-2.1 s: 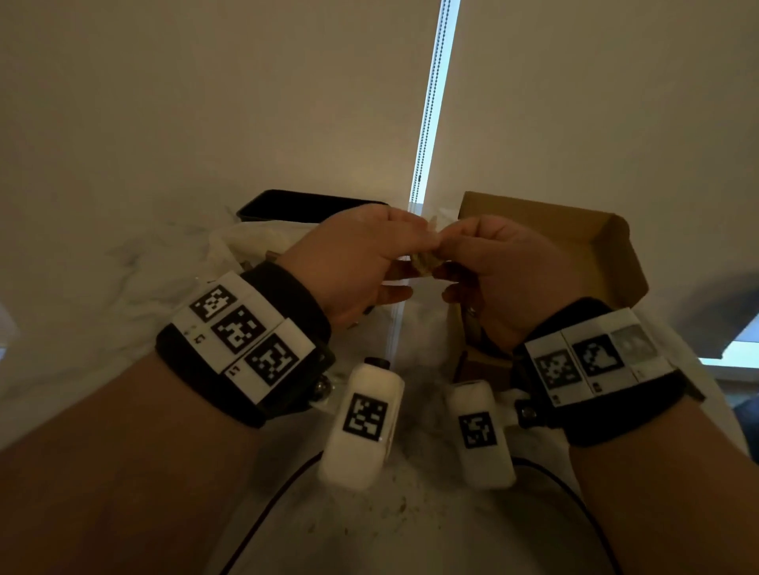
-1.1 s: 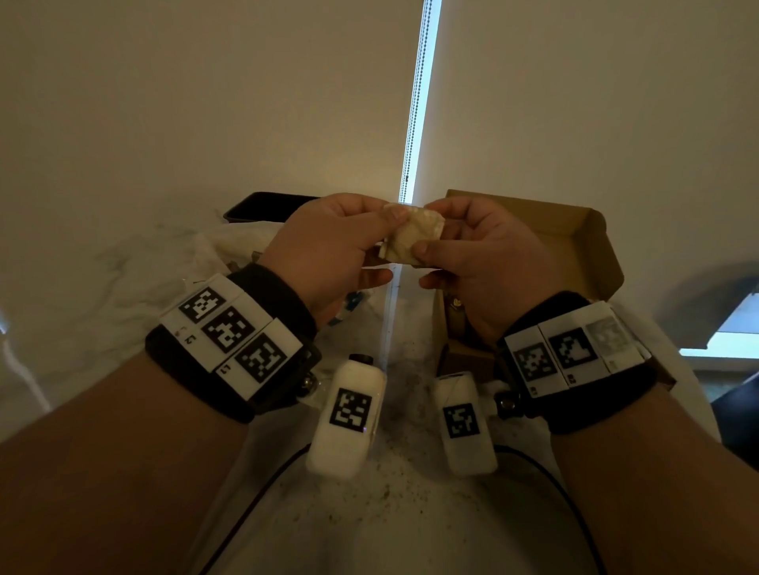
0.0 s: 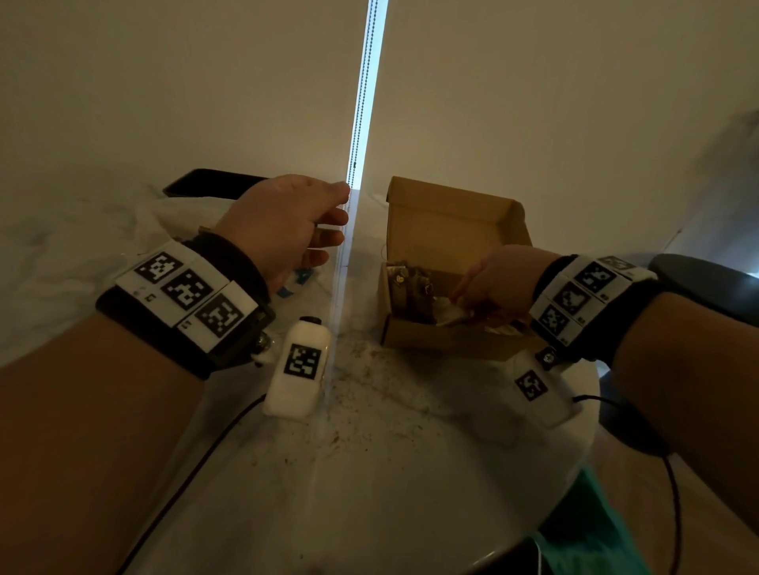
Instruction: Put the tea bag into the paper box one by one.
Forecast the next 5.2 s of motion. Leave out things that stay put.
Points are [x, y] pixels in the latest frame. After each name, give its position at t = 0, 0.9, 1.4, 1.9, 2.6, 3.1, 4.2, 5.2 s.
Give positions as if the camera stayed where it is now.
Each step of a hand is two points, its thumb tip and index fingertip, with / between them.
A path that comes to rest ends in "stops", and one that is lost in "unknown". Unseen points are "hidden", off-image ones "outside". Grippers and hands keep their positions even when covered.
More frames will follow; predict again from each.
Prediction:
white plastic bag with blue print: [190, 221] [190, 221] [190, 221] [234, 249] [239, 239] [243, 234] [268, 238] [263, 237]
bunch of tea bags: hidden [246, 246] [246, 246] [246, 246] [246, 246] [246, 246] [265, 242] [274, 245]
left hand: [344, 180]/[348, 195] [201, 157]/[208, 168] [235, 276]/[231, 262] [238, 296]/[219, 295] [221, 275]/[232, 263] [214, 243]/[207, 247] [255, 251]/[233, 258] [265, 257]/[256, 246]
right hand: [454, 292]/[449, 289] [276, 224]/[268, 225] [267, 265]/[276, 276] [281, 280]/[273, 283] [285, 251]/[257, 265] [292, 265]/[274, 277] [293, 275]/[277, 286] [293, 279]/[284, 278]

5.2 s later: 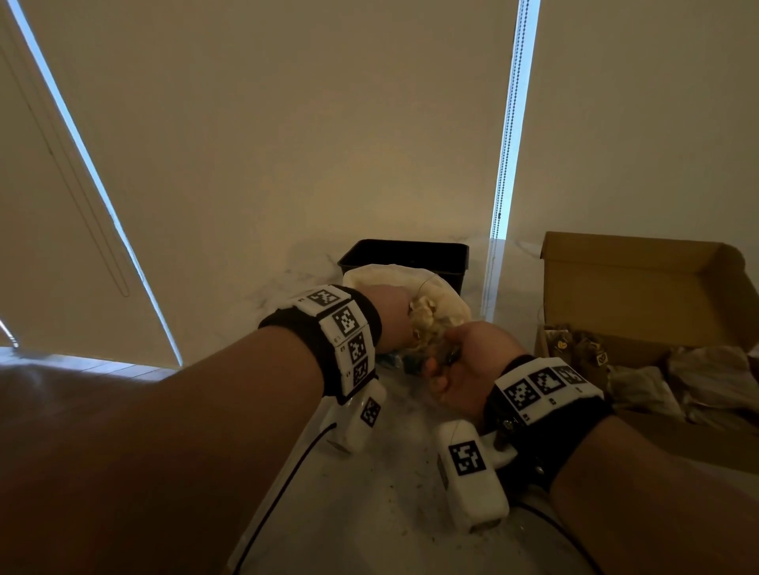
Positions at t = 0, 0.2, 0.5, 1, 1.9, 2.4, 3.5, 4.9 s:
white plastic bag with blue print: [417, 318] [418, 318] [416, 331] [404, 324] [406, 323] [372, 301] stops
bunch of tea bags: [425, 315] [426, 316] [422, 301] [395, 243] [404, 219] [423, 153] [445, 216] [493, 271]
left hand: [416, 323]/[408, 311] [420, 332]/[410, 315] [408, 301]/[402, 295] [401, 247]/[388, 242] [406, 220]/[396, 215] [419, 155]/[415, 157] [445, 213]/[446, 216] [500, 258]/[510, 259]
right hand: [442, 346]/[433, 345] [445, 342]/[435, 342] [447, 343]/[436, 344] [442, 326]/[445, 328] [446, 289]/[478, 287] [449, 262]/[443, 255] [427, 285]/[418, 268] [506, 278]/[485, 267]

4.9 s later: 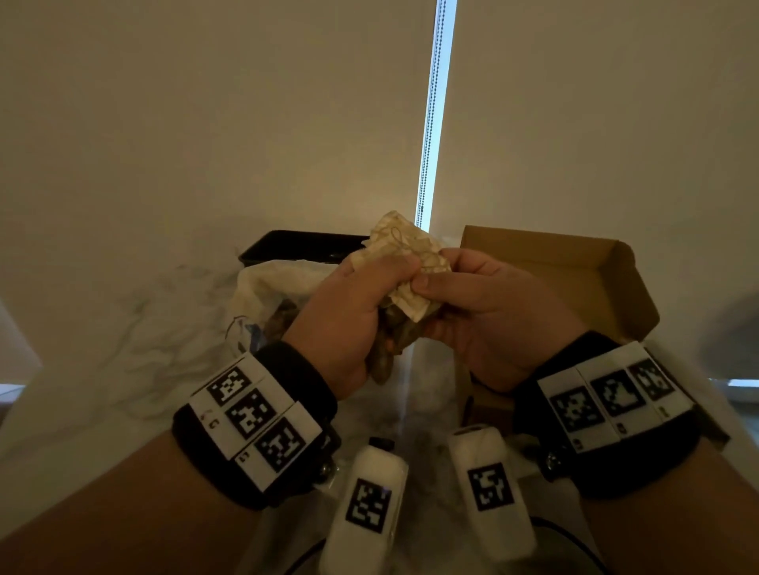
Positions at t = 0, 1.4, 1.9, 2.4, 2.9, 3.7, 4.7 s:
bunch of tea bags: [397, 273] [373, 285] [375, 294] [367, 290] [376, 299] [385, 295] [403, 318]
beige tea bag: hidden [392, 292] [403, 289] [442, 279] [430, 280] [442, 282] hidden
left hand: [412, 255]/[425, 256] [386, 257]/[405, 273] [380, 245]/[411, 275] [368, 258]/[384, 274] [414, 268]/[428, 284] [410, 274]/[415, 283] [421, 281]/[435, 306]
right hand: [416, 279]/[397, 264] [404, 288]/[405, 290] [405, 294]/[418, 295] [445, 267]/[430, 260] [433, 269]/[412, 264] [455, 278]/[472, 249] [561, 316]/[561, 317]

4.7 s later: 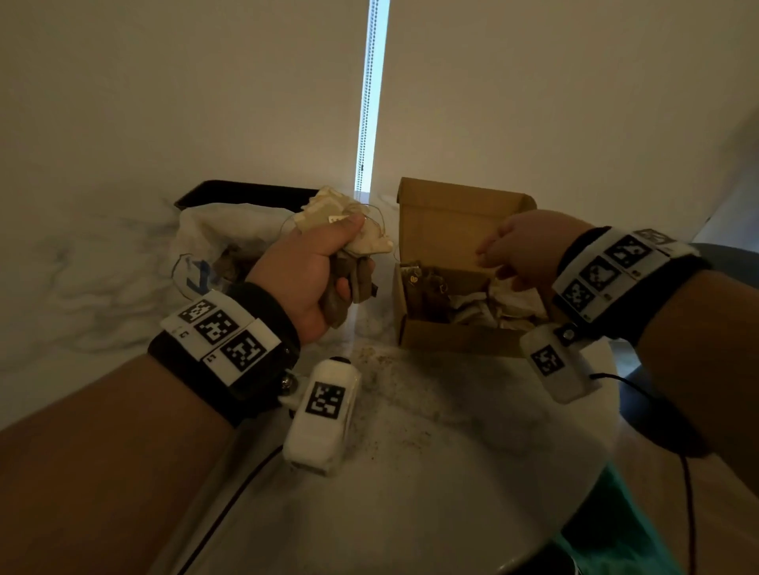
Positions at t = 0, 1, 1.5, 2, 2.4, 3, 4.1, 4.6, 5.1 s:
bunch of tea bags: [344, 247] [316, 230] [312, 233] [332, 242] [326, 237] [324, 241] [318, 233] [330, 258] [338, 261]
beige tea bag: hidden [374, 228] [384, 231] [374, 241] [368, 230] [474, 290] hidden hidden hidden
left hand: [360, 213]/[371, 235] [315, 186]/[345, 222] [315, 203]/[330, 229] [359, 212]/[366, 230] [348, 202]/[356, 218] [336, 195]/[345, 222] [296, 157]/[348, 208] [323, 188]/[361, 226] [336, 197]/[373, 236]
right hand: [474, 248]/[474, 251] [386, 217]/[369, 217] [392, 216]/[378, 214] [372, 224]/[369, 222] [369, 232]/[368, 200] [481, 296]/[468, 284] [352, 180]/[350, 182] [332, 223]/[329, 208] [325, 235]/[332, 234]

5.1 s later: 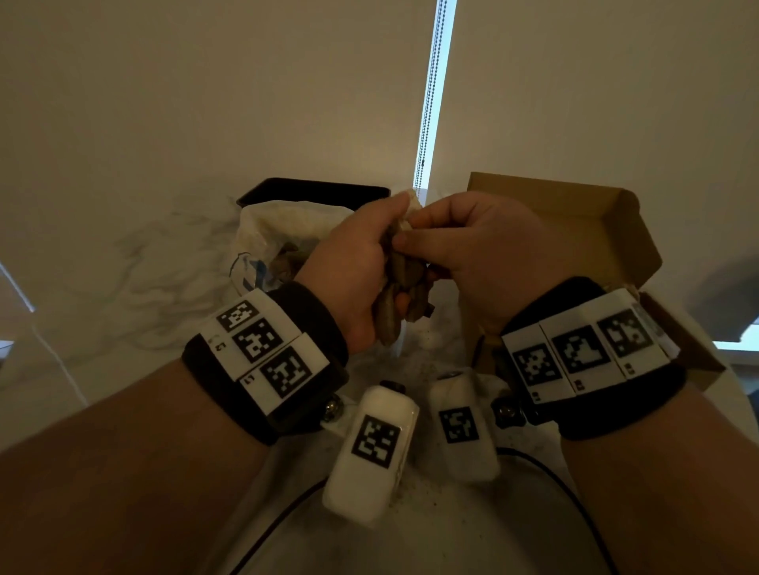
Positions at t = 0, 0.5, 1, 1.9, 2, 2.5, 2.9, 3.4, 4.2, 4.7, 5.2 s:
bunch of tea bags: [403, 266] [396, 259] [377, 237] [366, 228] [366, 233] [382, 265] [391, 278] [397, 289] [405, 300] [332, 180] [319, 174]
beige tea bag with string and tag: hidden [418, 216] [437, 207] [456, 188] [452, 180] [468, 178] [483, 165] [497, 149] [480, 165] [446, 238] [438, 268]
left hand: [405, 193]/[444, 238] [396, 204]/[432, 228] [384, 205]/[396, 224] [362, 206]/[375, 192] [361, 205]/[377, 186] [404, 209]/[410, 224] [427, 253]/[433, 242] [441, 261]/[431, 274] [453, 270]/[453, 271] [356, 158]/[362, 173] [341, 155]/[351, 170]
right hand: [391, 237]/[398, 235] [434, 212]/[430, 217] [460, 228]/[452, 181] [466, 170]/[454, 174] [455, 189]/[455, 176] [478, 164]/[441, 175] [500, 149]/[458, 156] [516, 133]/[476, 142] [500, 143]/[462, 148] [445, 207]/[416, 220] [428, 234]/[396, 246]

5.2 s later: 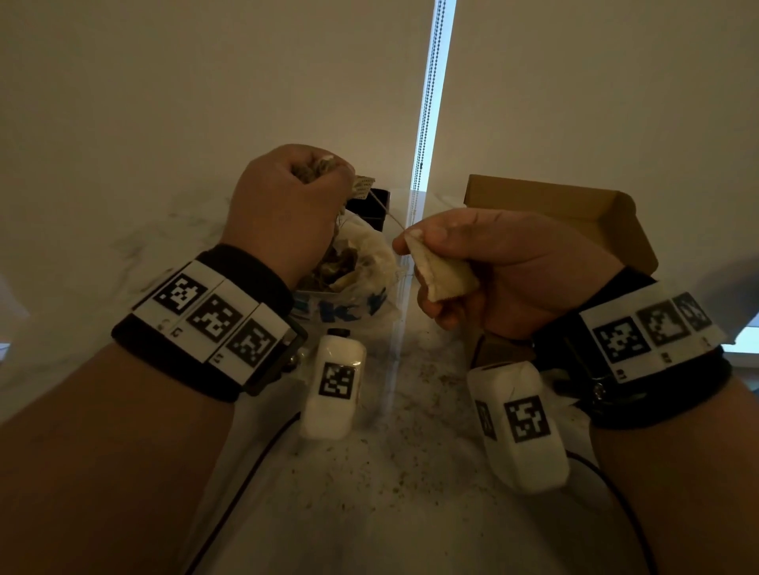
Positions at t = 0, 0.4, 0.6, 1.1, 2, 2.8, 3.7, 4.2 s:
bunch of tea bags: [320, 175] [363, 220] [381, 270] [385, 259] [373, 251] [372, 244] [380, 261] [383, 257]
beige tea bag with string and tag: [440, 268] [468, 213] [482, 194] [449, 216] [438, 221] [462, 219] [574, 322] hidden
left hand: [343, 157]/[352, 172] [385, 205]/[385, 218] [420, 249]/[413, 256] [428, 222]/[419, 257] [404, 209]/[412, 232] [402, 191]/[397, 226] [410, 207]/[406, 227] [405, 196]/[406, 230]
right hand: [430, 235]/[398, 247] [466, 188]/[444, 156] [479, 168]/[466, 136] [452, 213]/[454, 192] [447, 209]/[441, 178] [475, 206]/[476, 184] [563, 281]/[568, 293] [573, 318]/[566, 314]

